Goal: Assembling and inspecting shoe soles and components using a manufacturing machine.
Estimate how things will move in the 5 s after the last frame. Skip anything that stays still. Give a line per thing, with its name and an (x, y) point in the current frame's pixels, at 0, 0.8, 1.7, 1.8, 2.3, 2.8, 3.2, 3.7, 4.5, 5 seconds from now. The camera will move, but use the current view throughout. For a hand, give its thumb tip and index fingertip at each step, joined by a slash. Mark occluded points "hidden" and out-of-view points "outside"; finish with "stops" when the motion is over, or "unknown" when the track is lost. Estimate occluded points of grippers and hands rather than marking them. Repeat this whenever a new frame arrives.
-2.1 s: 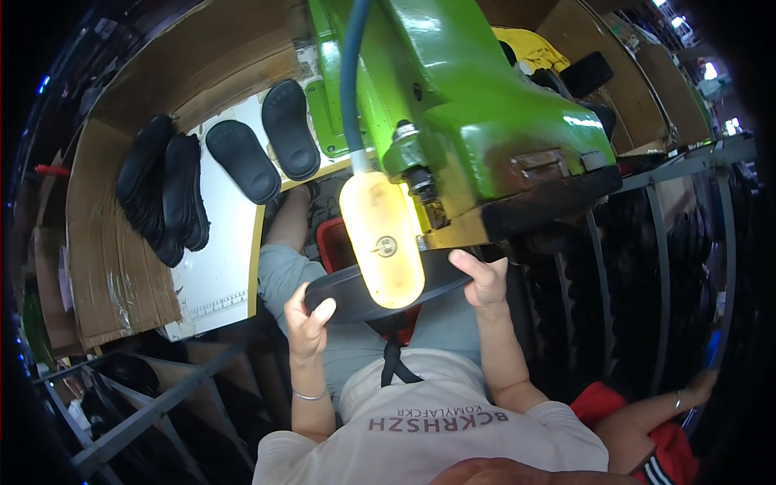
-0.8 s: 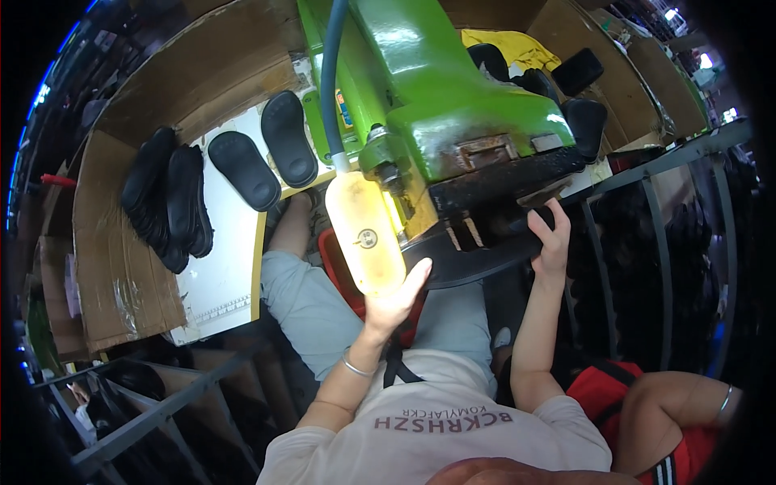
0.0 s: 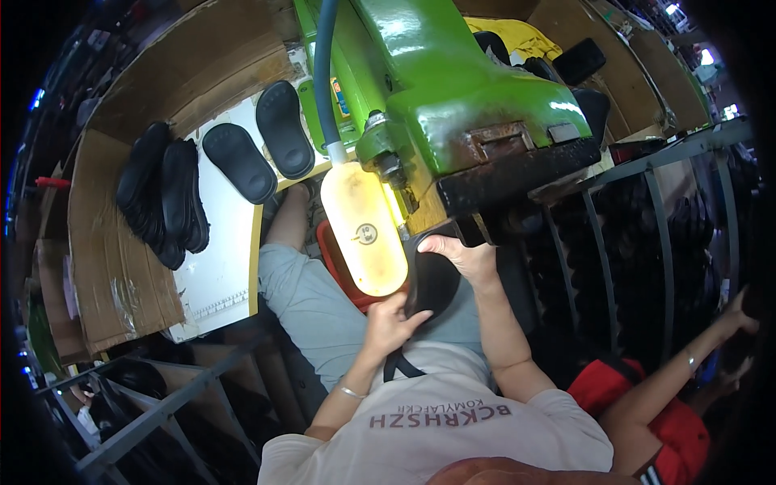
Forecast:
black shoe sole: (432, 279) (419, 282) (283, 128) stops
black shoe sole: (182, 194) (182, 194) (175, 199) (163, 227) (433, 289) (449, 280) (433, 256) (430, 253) (376, 279) (439, 287)
left hand: (426, 314)/(414, 307) (405, 273)/(395, 266) (184, 217)/(169, 221) (170, 243)/(155, 249) (415, 289)/(408, 261) (425, 252)/(422, 251) (391, 258)/(383, 235) (392, 281)/(380, 260) (328, 295)/(322, 279) (428, 245)/(422, 251)
right hand: (414, 251)/(444, 200) (408, 254)/(445, 241) (310, 224)/(304, 216) (323, 242)/(314, 240) (458, 315)/(450, 286) (473, 315)/(468, 285) (500, 224)/(503, 196) (499, 213)/(506, 188) (435, 244)/(443, 220) (437, 312)/(437, 269)

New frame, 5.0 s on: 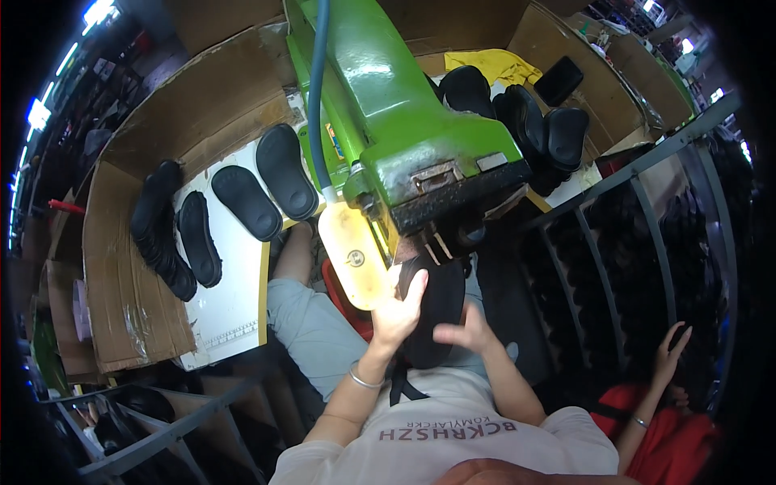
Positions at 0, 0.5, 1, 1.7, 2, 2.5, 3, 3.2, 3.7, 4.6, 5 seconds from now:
black shoe sole: (434, 309) (454, 276) (375, 303) (428, 300) (382, 296) (403, 284) (361, 309) (261, 265) (243, 195) stops
black shoe sole: (199, 239) (199, 239) (199, 239) (199, 239) (199, 239) (199, 239) (199, 239) (199, 239) (193, 232) (351, 344) (444, 307)
left hand: (422, 272)/(417, 277) (411, 291)/(398, 272) (325, 312)/(320, 305) (410, 281)/(400, 271) (329, 290)/(312, 270) (344, 306)/(329, 292) (292, 316)/(282, 312) (220, 312)/(214, 315) (217, 247)/(197, 251) (322, 377)/(287, 347) (447, 273)/(444, 267)
right hand: (436, 335)/(434, 294) (505, 260)/(511, 248) (409, 278)/(420, 234) (434, 285)/(458, 257) (429, 305)/(435, 293) (461, 266)/(470, 255) (438, 263)/(434, 252) (399, 283)/(396, 281) (414, 284)/(411, 284) (446, 293)/(404, 297) (446, 350)/(442, 323)

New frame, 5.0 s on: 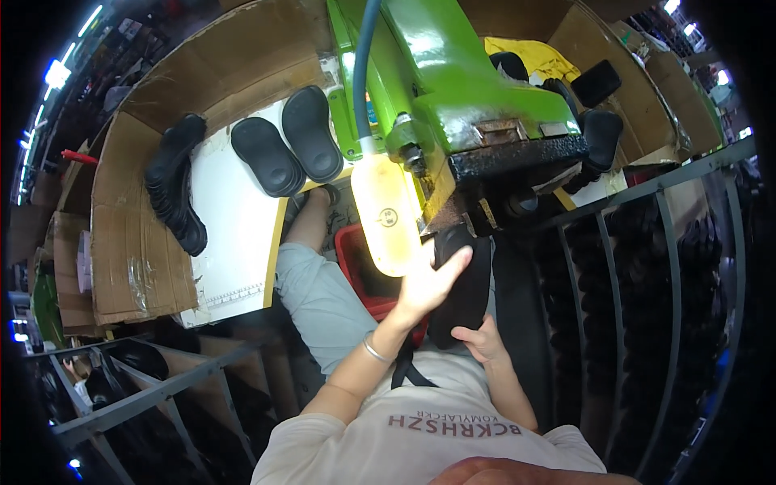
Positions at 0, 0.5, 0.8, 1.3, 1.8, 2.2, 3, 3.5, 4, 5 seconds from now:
black shoe sole: (458, 289) (481, 264) (432, 262) (421, 290) (481, 272) (426, 262) (446, 255) (394, 278) (446, 283) (300, 128)
left hand: (466, 254)/(465, 247) (440, 256)/(436, 245) (378, 268)/(371, 247) (415, 262)/(410, 242) (437, 268)/(429, 248) (363, 256)/(357, 236) (393, 254)/(391, 233) (341, 298)/(328, 289) (446, 266)/(436, 246) (191, 167)/(173, 149)
right hand: (454, 334)/(453, 306) (537, 271)/(543, 250) (502, 241)/(512, 221) (428, 254)/(439, 224) (536, 276)/(542, 265) (488, 229)/(492, 221) (515, 206)/(514, 206) (431, 249)/(454, 230) (445, 250)/(477, 230) (328, 160)/(350, 141)

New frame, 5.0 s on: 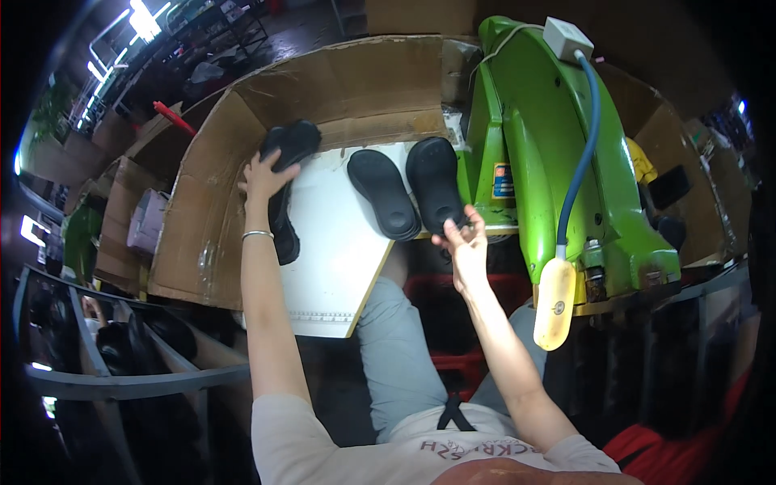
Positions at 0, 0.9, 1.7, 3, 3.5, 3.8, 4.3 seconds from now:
black shoe sole: (286, 148) (515, 356) (552, 338) (527, 329) (508, 335) (509, 346) (538, 352)
left hand: (293, 175)/(277, 150) (482, 377)/(478, 329) (525, 327)/(521, 320) (533, 333)/(523, 317) (497, 324)/(483, 312) (510, 335)/(504, 325) (511, 331)/(510, 328)
right hand: (450, 221)/(466, 207) (532, 372)/(527, 355) (591, 340)/(596, 320) (565, 313)/(571, 305) (544, 317)/(551, 308) (527, 321)/(537, 311) (557, 390)/(561, 376)

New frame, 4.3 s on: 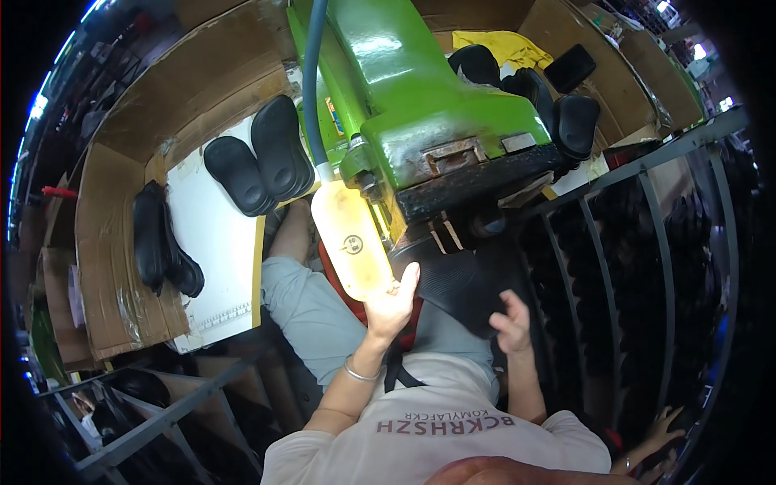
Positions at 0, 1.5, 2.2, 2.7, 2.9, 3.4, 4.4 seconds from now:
black shoe sole: (451, 281) (313, 260) (280, 147) stops
black shoe sole: (149, 236) (149, 236) (238, 299) (439, 299) (435, 293) (457, 256) (454, 253)
left hand: (408, 268)/(405, 265) (180, 291)/(193, 265) (249, 345)/(217, 319) (447, 279)/(442, 270) (435, 261)/(430, 252) (394, 266)/(384, 258) (403, 267)/(389, 245)
right hand: (493, 315)/(493, 298) (386, 265)/(373, 251) (363, 245)/(330, 264) (434, 342)/(431, 313) (440, 343)/(435, 311) (516, 223)/(519, 206) (511, 201)/(519, 189)

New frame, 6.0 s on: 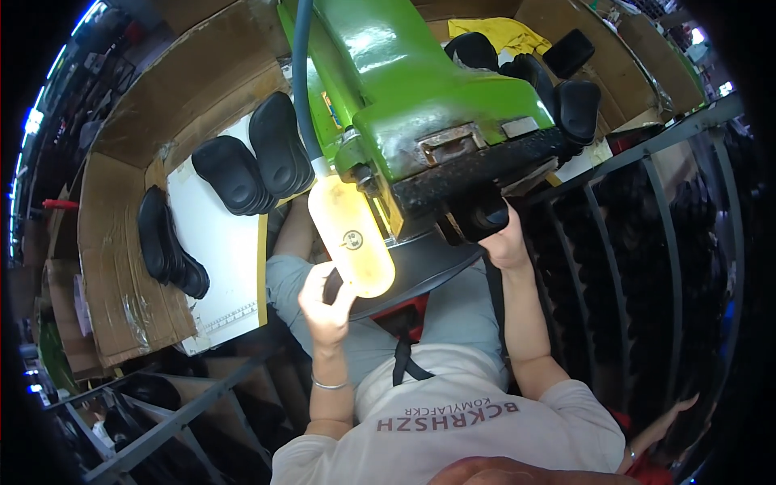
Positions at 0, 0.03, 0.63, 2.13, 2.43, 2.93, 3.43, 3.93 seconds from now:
black shoe sole: (410, 267) (405, 270) (416, 289) (233, 163) stops
black shoe sole: (155, 233) (155, 233) (155, 233) (441, 284) (451, 284) (441, 256) (394, 285) (441, 291)
left hand: (355, 279)/(345, 264) (345, 281)/(337, 268) (422, 319)/(414, 304) (433, 268)/(430, 256) (436, 251)/(430, 245) (395, 272)/(385, 258) (372, 312)/(370, 296) (404, 270)/(393, 255)
right hand: (468, 228)/(474, 205) (459, 230)/(466, 207) (404, 256)/(435, 227) (455, 324)/(451, 301) (456, 332)/(451, 305) (508, 235)/(514, 211) (423, 248)/(430, 223) (474, 330)/(472, 311)

